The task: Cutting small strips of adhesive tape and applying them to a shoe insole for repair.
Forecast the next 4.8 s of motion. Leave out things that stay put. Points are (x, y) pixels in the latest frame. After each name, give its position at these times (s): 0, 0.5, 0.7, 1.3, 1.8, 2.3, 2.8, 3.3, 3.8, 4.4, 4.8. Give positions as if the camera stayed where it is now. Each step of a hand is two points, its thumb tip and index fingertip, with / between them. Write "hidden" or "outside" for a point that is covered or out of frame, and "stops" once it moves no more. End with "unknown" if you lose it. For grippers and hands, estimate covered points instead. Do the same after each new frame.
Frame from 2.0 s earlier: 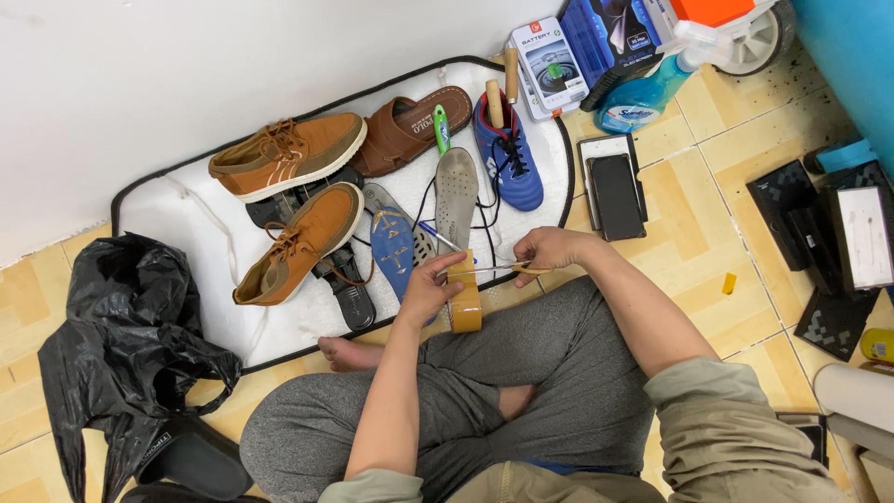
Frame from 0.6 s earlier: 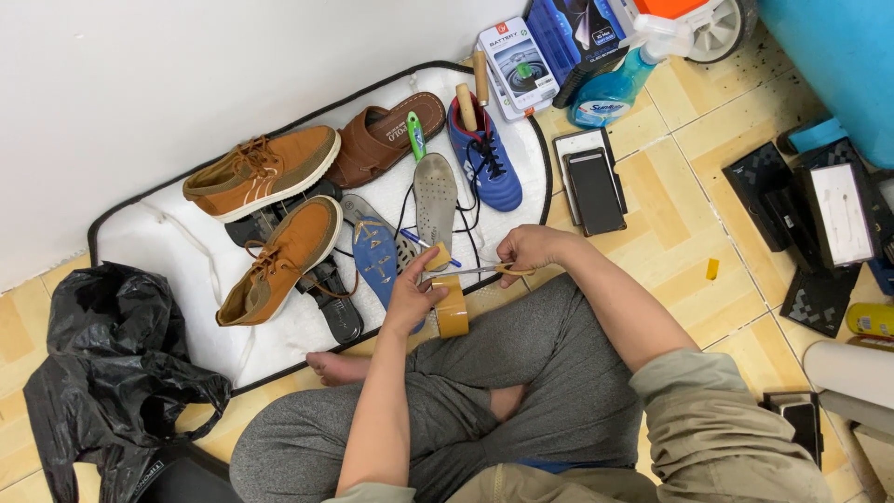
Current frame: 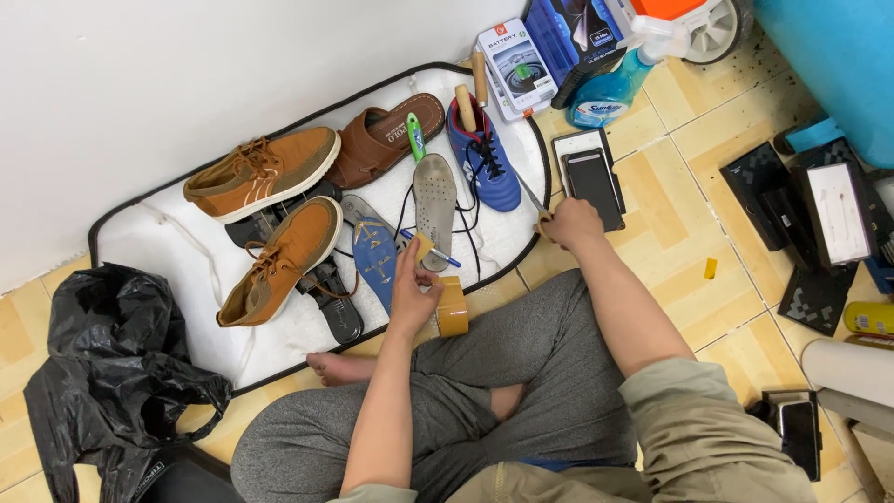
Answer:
roll of brown tape: (451, 309) (451, 309) (451, 309) (484, 248) (536, 146) (541, 152) stops
strip of brown tape: (420, 246) (421, 246) (419, 246) (414, 239) (395, 282) (373, 297) (401, 290) (479, 241) (478, 236) (454, 293) (414, 308)
blue insole: (373, 257) (373, 257) (373, 257) (373, 257) (373, 257) (373, 257) (373, 257) (373, 257) (373, 266) (402, 308) (397, 299)
left hand: (440, 288)/(416, 240) (436, 285)/(414, 239) (436, 285)/(412, 239) (432, 268)/(394, 225) (372, 284)/(362, 258) (379, 304)/(345, 267) (350, 299)/(314, 265) (359, 294)/(344, 278) (398, 284)/(362, 280) (427, 332)/(411, 296) (415, 317)/(405, 274)
right hand: (544, 226)/(556, 232) (536, 232)/(543, 239) (526, 227)/(533, 226) (476, 260)/(499, 221) (532, 164)/(525, 136) (413, 276)/(403, 257) (413, 278)/(410, 282) (491, 241)/(489, 241) (480, 252)/(489, 239) (468, 271)/(458, 283) (427, 293)/(419, 300)

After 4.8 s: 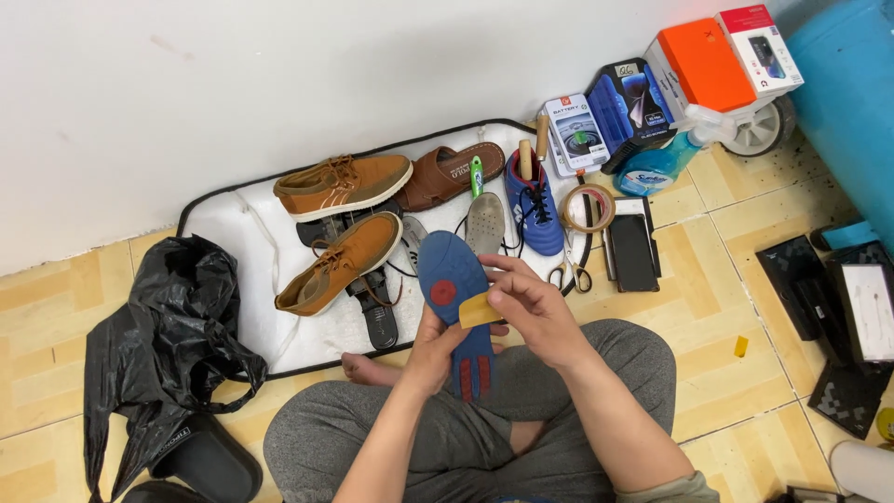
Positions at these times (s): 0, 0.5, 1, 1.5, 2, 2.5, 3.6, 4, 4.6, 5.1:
strip of brown tape: (478, 310) (473, 237) (474, 235) (465, 248) (462, 248) (460, 250) (461, 244) (465, 248) (461, 253) (460, 256)
blue insole: (458, 305) (467, 231) (475, 221) (474, 217) (472, 220) (472, 224) (471, 205) (474, 207) (469, 228) (472, 229)
left hand: (470, 324)/(465, 287) (469, 275)/(465, 232) (472, 285)/(473, 241) (470, 265)/(477, 243) (463, 261)/(478, 261) (460, 260)/(476, 270) (455, 249)/(473, 261) (455, 251)/(475, 271) (430, 265)/(465, 281) (427, 265)/(470, 256)
right hand: (492, 298)/(483, 304) (482, 227)/(482, 234) (483, 225)/(484, 231) (476, 235)/(478, 238) (473, 237)/(476, 239) (472, 239)/(474, 239) (469, 236)/(478, 227) (474, 226)/(486, 227) (460, 249)/(488, 194) (466, 239)/(491, 194)

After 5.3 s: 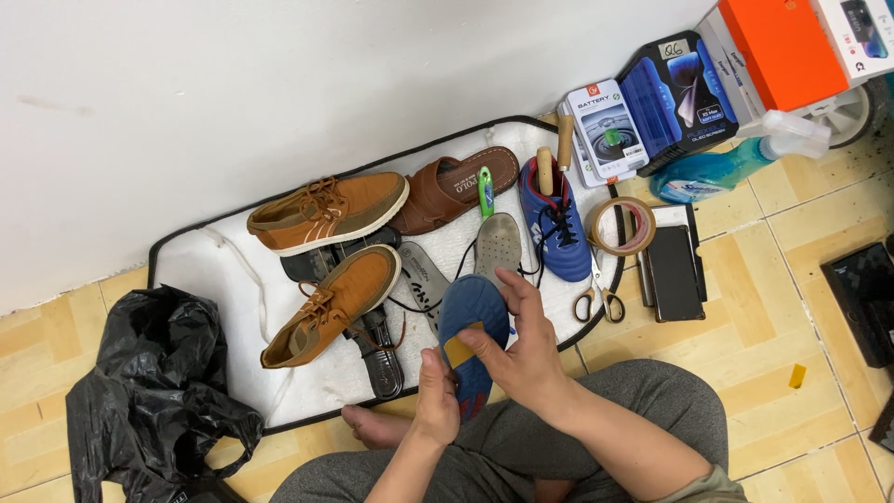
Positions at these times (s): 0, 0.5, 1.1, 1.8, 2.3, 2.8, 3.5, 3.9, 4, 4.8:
strip of brown tape: (461, 347) (460, 347) (464, 338) (460, 346) (460, 345) (457, 340) (462, 347) (437, 361) (413, 359) (332, 375)
blue insole: (474, 341) (473, 343) (471, 343) (471, 346) (472, 346) (467, 346) (476, 366) (451, 387) (429, 385) (346, 385)
blue and white marker: (500, 332) (500, 332) (500, 332) (500, 332) (500, 332) (500, 332) (500, 332) (500, 332) (500, 332) (469, 304)
left hand: (422, 356)/(476, 326) (422, 356)/(479, 325) (421, 356)/(475, 322) (422, 359)/(475, 321) (422, 361)/(473, 324) (433, 359)/(478, 347) (459, 348)/(483, 365) (408, 353)/(455, 328) (372, 359)/(427, 332) (324, 380)/(370, 360)
right hand: (462, 337)/(499, 271) (464, 333)/(498, 266) (449, 356)/(499, 264) (460, 344)/(495, 257) (457, 349)/(497, 261) (479, 338)/(490, 259) (477, 356)/(499, 279) (546, 299)/(568, 257) (584, 271)/(592, 259) (503, 293)/(511, 289)

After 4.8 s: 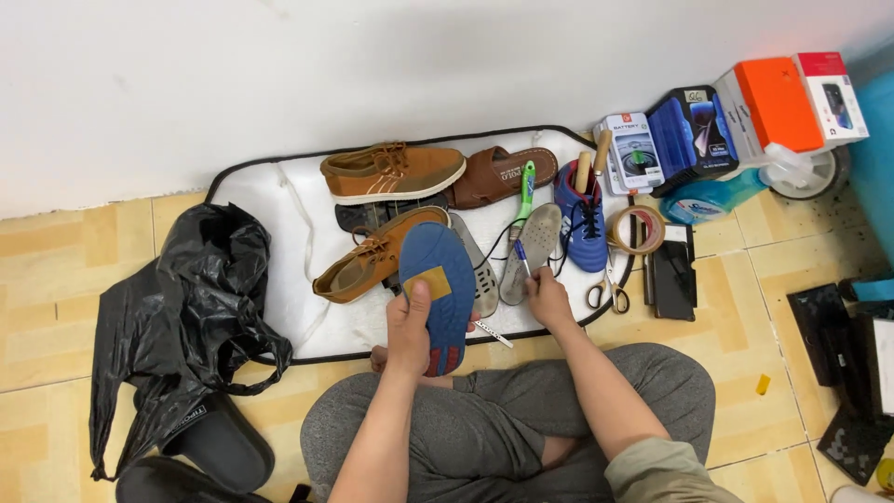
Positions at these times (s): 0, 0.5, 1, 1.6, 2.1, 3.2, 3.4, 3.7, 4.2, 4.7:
strip of brown tape: (429, 285) (436, 296) (437, 302) (439, 307) (444, 308) (429, 284) (442, 286) (442, 280) (431, 268) (474, 235)
blue insole: (440, 295) (447, 294) (447, 299) (449, 303) (453, 300) (447, 295) (454, 295) (453, 294) (450, 293) (488, 259)
blue and white marker: (525, 263) (545, 251) (545, 263) (538, 270) (548, 268) (526, 285) (534, 284) (539, 296) (539, 293) (602, 241)
left hand: (427, 284)/(459, 280) (469, 303)/(474, 292) (448, 298)/(480, 320) (443, 310)/(473, 310) (447, 310)/(474, 310) (458, 274)/(462, 289) (436, 273)/(456, 295) (409, 276)/(450, 270) (406, 266)/(434, 256) (442, 229)/(479, 233)
right hand: (528, 280)/(533, 279) (549, 271)/(551, 253) (549, 266)/(537, 264) (540, 268)/(531, 273) (548, 267)/(538, 270) (520, 280)/(520, 283) (529, 285)/(527, 276) (537, 294)/(532, 278) (530, 287)/(526, 272) (504, 251)/(516, 206)

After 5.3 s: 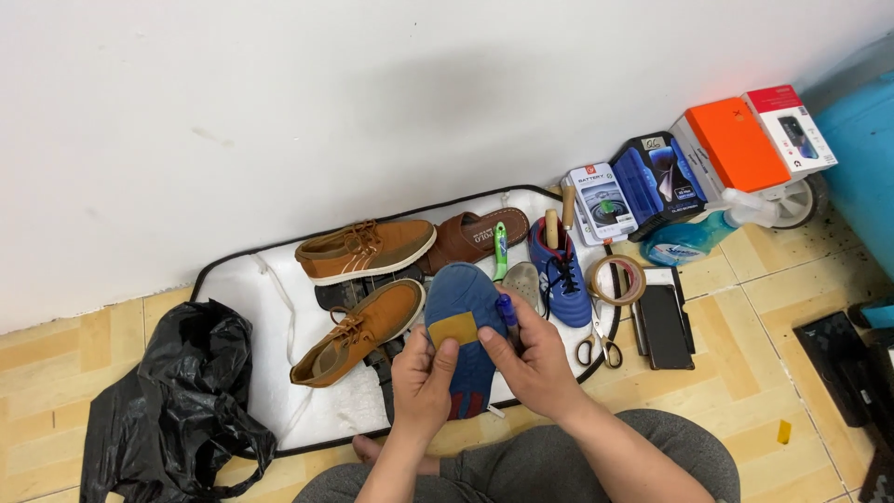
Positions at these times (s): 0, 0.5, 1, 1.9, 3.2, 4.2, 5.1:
strip of brown tape: (453, 330) (467, 342) (458, 353) (466, 361) (469, 364) (462, 354) (463, 355)
blue insole: (465, 337) (476, 344) (467, 352) stops
blue and white marker: (508, 316) (516, 324) (504, 336) (521, 351) (515, 357) (513, 339) (513, 335)
left hand: (453, 345)/(462, 330) (448, 359)/(469, 348) (437, 351)/(448, 375) (465, 370)/(474, 356) (455, 362)/(467, 373) (438, 352)/(440, 337) (440, 351)/(442, 339)
right hand: (485, 335)/(483, 291) (491, 338)/(491, 289) (473, 360)/(481, 300) (487, 346)/(495, 324) (481, 354)/(489, 332) (487, 341)/(485, 328) (482, 343)/(483, 322)

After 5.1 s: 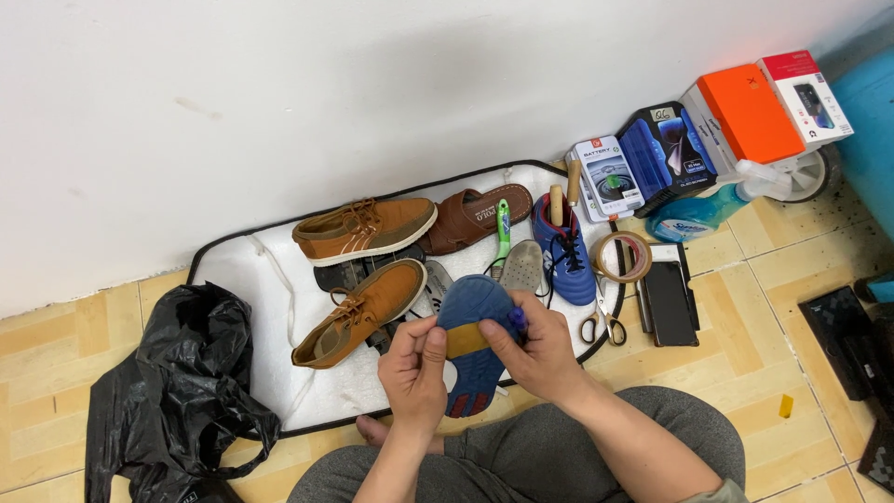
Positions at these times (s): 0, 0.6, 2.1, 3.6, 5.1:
strip of brown tape: (465, 340) (460, 335) (449, 332) hidden (519, 334)
blue insole: (474, 341) (469, 339) (461, 333) (503, 355) (528, 336)
blue and white marker: (517, 320) (503, 307) (517, 296) (536, 318) (584, 317)
left hand: (441, 335)/(444, 323) (434, 333)/(434, 319) (424, 330)/(423, 313) (501, 347)/(496, 330) (453, 363)/(460, 374)
right hand: (485, 328)/(486, 306) (488, 345)/(480, 296) (512, 305)/(491, 289) (567, 316)/(547, 302) (532, 314)/(567, 296)

